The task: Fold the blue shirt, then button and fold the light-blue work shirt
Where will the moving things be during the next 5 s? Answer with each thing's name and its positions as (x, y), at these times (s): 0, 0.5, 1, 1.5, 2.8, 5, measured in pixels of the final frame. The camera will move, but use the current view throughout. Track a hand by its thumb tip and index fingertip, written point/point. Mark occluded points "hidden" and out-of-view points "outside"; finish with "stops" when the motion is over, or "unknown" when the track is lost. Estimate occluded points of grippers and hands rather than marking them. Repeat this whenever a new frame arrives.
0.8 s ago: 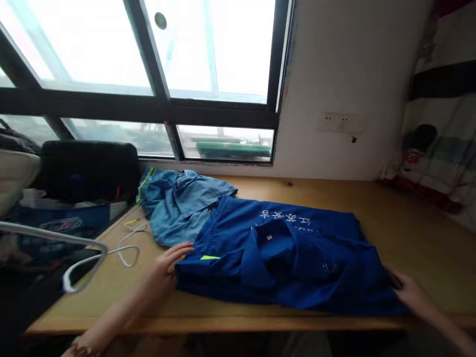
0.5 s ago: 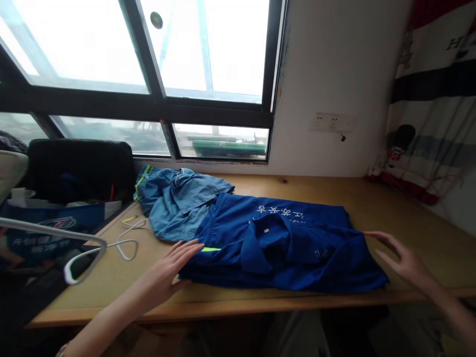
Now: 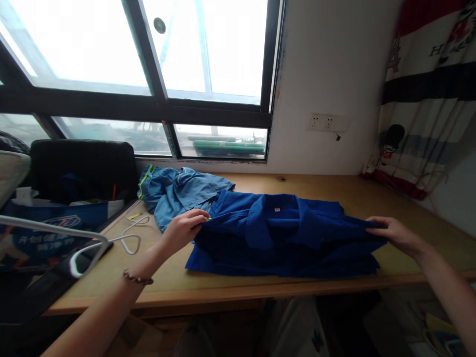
dark blue polo shirt with white print: (281, 236) (279, 240) (280, 238) (280, 238) (325, 226) (342, 209)
left hand: (199, 224)/(209, 225) (214, 264)/(222, 246) (228, 231)/(218, 239) (270, 263)/(277, 241) (247, 220)/(251, 206) (249, 229)/(249, 226)
right hand: (362, 228)/(356, 224) (351, 280)/(337, 257) (311, 239)/(313, 244) (296, 256)/(289, 237) (315, 247)/(311, 231) unknown

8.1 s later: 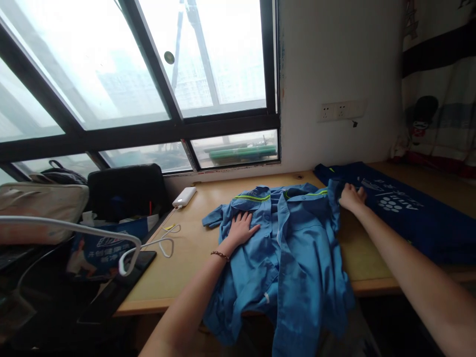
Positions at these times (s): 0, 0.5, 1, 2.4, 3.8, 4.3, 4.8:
left hand: (259, 225)/(253, 213) (262, 239)/(254, 223) (264, 221)/(258, 222) (267, 209)/(267, 206) (271, 205)/(271, 204) (271, 206)/(269, 204) (271, 202)/(270, 205)

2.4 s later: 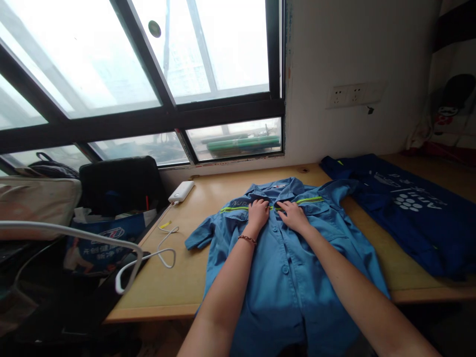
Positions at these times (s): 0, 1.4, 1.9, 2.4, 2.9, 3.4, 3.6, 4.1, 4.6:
right hand: (280, 212)/(277, 204) (284, 200)/(279, 200) (281, 201)/(277, 206) (277, 207)/(273, 206) (277, 208)/(272, 207) (278, 206)/(272, 203) (278, 206)/(272, 203) (279, 207)/(274, 199) (279, 210)/(274, 199)

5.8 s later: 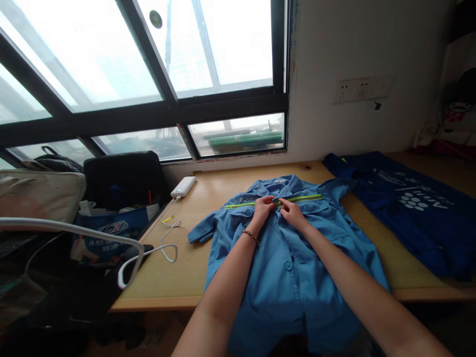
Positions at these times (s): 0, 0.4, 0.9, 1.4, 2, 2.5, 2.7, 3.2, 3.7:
left hand: (279, 204)/(277, 198) (276, 201)/(274, 198) (273, 195)/(272, 191) (271, 199)/(272, 192) (278, 221)/(276, 218) (279, 215)/(276, 214) (279, 215)/(276, 215) (280, 212)/(277, 216) (280, 217)/(272, 212)
right hand: (282, 209)/(276, 200) (281, 207)/(276, 199) (279, 225)/(279, 223) (289, 213)/(287, 211) (289, 212)/(284, 210) (285, 213)/(281, 211) (285, 212)/(281, 213) (281, 218)/(282, 220) (280, 219)/(281, 216)

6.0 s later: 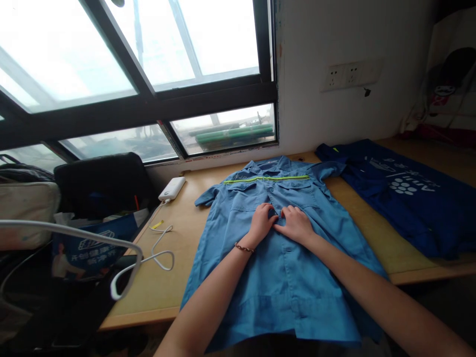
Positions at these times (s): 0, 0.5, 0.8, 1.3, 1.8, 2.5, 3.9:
left hand: (277, 217)/(277, 210) (276, 217)/(279, 213) (277, 217)/(276, 215) (276, 211)/(275, 211) (277, 212)/(275, 212) (277, 212)/(271, 209) (276, 214)/(268, 208)
right hand: (276, 224)/(283, 218) (284, 220)/(283, 216) (285, 215)/(280, 215) (288, 212)/(284, 209) unknown

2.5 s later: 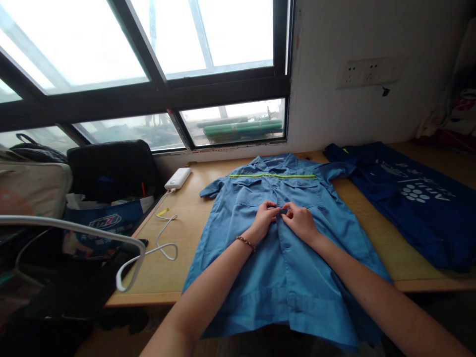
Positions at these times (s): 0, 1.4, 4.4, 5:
light-blue work shirt with neon stripe: (284, 235) (282, 234) (276, 221) (274, 221)

